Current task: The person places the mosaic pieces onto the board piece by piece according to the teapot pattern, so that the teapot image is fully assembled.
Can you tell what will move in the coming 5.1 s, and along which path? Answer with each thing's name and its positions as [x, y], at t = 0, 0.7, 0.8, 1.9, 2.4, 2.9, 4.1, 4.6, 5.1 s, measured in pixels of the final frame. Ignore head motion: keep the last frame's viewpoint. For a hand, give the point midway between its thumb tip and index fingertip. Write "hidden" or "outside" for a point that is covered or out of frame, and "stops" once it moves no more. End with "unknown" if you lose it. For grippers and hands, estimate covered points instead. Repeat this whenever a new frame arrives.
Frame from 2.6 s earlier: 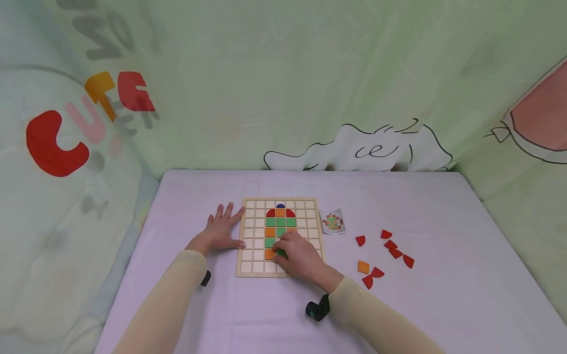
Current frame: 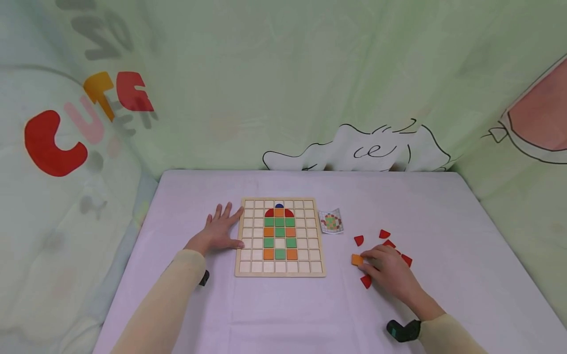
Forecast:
orange square tile: [357, 260] [316, 248] [308, 246] [280, 243] stops
right hand: [373, 264] [333, 249] [323, 247] [295, 243] [295, 243] [296, 243] [366, 243] [370, 243] [372, 243]

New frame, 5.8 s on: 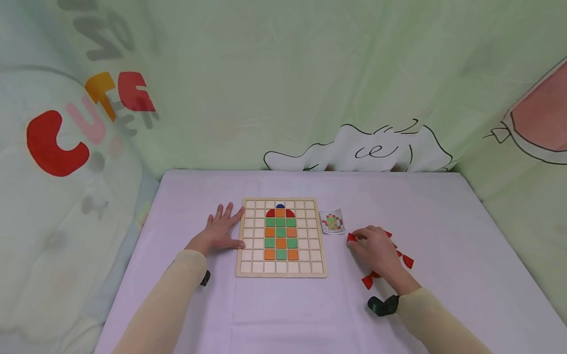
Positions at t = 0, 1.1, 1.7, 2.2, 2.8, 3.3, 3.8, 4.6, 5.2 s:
red quarter-circle tile: [351, 237] [303, 221] stops
right hand: [363, 240] [315, 223] [313, 224] [316, 223] [331, 229] [380, 260] [389, 275] [384, 269] [383, 267]

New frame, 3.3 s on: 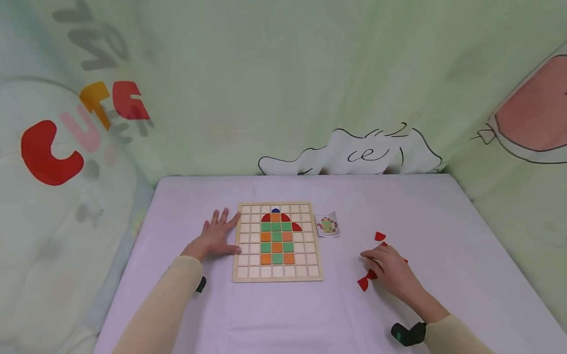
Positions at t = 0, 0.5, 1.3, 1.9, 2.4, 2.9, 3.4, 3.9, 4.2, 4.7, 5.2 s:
red quarter-circle tile: [371, 275] [373, 274] [367, 267] [365, 266] [365, 264] [342, 250] [313, 240] [309, 235] stops
right hand: [374, 260] [383, 276] [379, 269] [377, 268] [377, 266] [354, 251] [326, 241] [321, 237] [320, 237] [324, 236] [325, 237]

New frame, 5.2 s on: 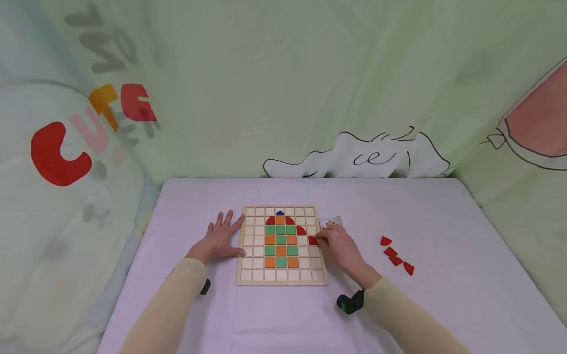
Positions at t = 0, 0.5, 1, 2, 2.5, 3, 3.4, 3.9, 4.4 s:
red quarter-circle tile: [368, 289] [368, 289] [368, 289] [339, 268] [322, 256] [316, 253] stops
right hand: [330, 241] [362, 264] [379, 290] [351, 269] [334, 257] [327, 254] stops

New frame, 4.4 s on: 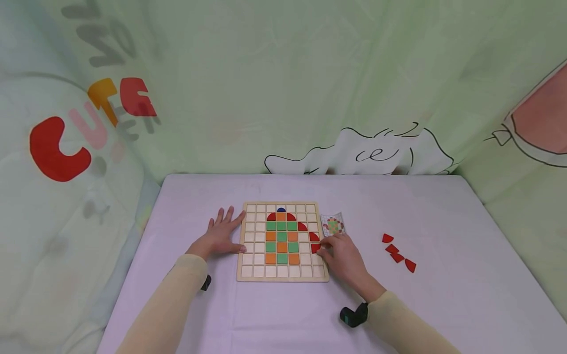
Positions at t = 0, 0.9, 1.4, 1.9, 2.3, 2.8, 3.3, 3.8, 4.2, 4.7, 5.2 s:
red quarter-circle tile: [410, 265] [410, 265] [410, 265] [410, 265] [409, 264] [396, 274] [386, 273] [373, 274] [368, 275] [364, 274] [345, 269]
right hand: [332, 248] [332, 245] [374, 249] [422, 255] [420, 267] [410, 278] [401, 276] [388, 279] [383, 278] [377, 277] [358, 270]

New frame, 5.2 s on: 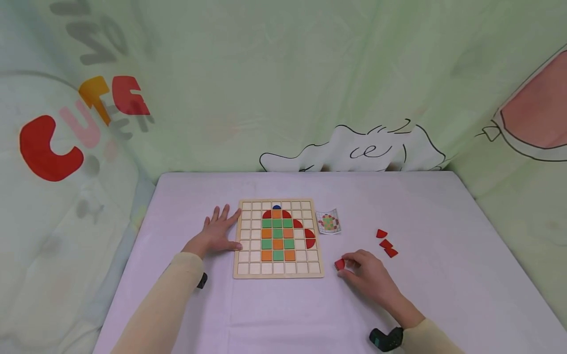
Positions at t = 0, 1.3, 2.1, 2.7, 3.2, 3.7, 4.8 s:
red quarter-circle tile: [340, 265] [301, 256] stops
right hand: [352, 266] [315, 258] [316, 255] [362, 243] [406, 238] [394, 235] [405, 250]

